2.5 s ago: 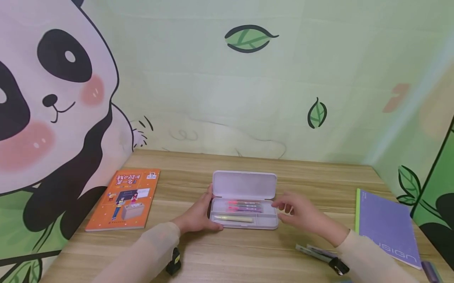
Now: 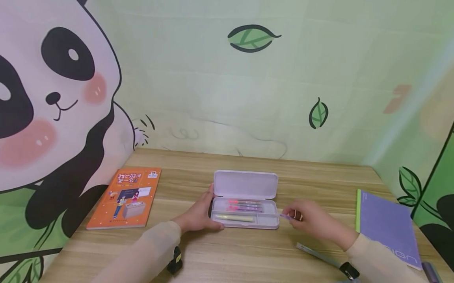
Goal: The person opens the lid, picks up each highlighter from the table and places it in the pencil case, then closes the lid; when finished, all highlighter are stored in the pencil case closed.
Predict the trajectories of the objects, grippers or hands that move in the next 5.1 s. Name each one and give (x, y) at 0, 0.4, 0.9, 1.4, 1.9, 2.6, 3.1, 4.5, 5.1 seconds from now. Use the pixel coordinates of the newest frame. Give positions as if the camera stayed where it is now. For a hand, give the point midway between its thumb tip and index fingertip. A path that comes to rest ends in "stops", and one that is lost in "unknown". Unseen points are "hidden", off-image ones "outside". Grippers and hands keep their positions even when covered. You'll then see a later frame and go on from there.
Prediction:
purple highlighter: (291, 219) (270, 212) (241, 213) (231, 219) (236, 222) stops
pale blue-green highlighter: (319, 255) (319, 255) (319, 255) (319, 255) (319, 255) (319, 255) (319, 255) (293, 228) (262, 209)
right hand: (280, 212) (262, 207) (234, 208) (225, 209) (240, 203) (279, 215) (297, 238) (281, 221) (255, 205)

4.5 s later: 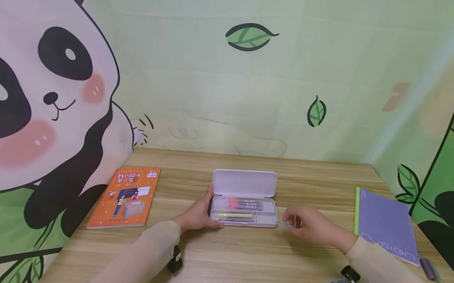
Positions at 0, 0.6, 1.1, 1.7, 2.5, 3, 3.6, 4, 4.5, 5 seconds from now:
pale blue-green highlighter: (292, 226) (261, 207) (243, 206) (229, 215) (234, 217) stops
blue highlighter: (340, 281) (340, 281) (340, 281) (340, 281) (340, 281) (340, 281) (338, 281) (338, 273) (313, 254) (290, 219)
right hand: (280, 219) (254, 203) (235, 201) (226, 208) (262, 205) (296, 229) (317, 266) (316, 265) (299, 247) (277, 214)

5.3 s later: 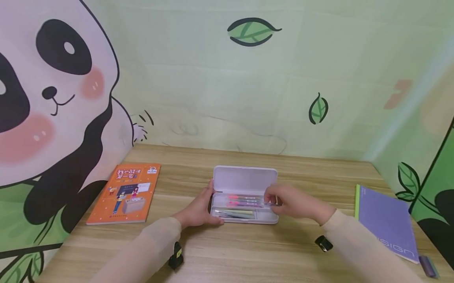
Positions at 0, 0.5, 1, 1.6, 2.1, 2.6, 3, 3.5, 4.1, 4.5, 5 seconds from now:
lavender pencil case with hinged lid: (245, 197) (245, 197) (245, 197) (245, 197) (245, 197) (245, 197) (245, 197) (245, 198) (244, 200) (245, 201) (246, 206)
blue highlighter: (274, 204) (249, 197) (239, 201) (242, 205) (246, 207) stops
left hand: (217, 194) (217, 194) (217, 194) (217, 194) (218, 194) (216, 194) (214, 177) (216, 163) (222, 164) (223, 169) (224, 182)
right hand: (264, 200) (242, 194) (231, 196) (233, 196) (246, 196) (264, 191) (274, 180) (270, 168) (262, 169) (262, 172) (263, 182)

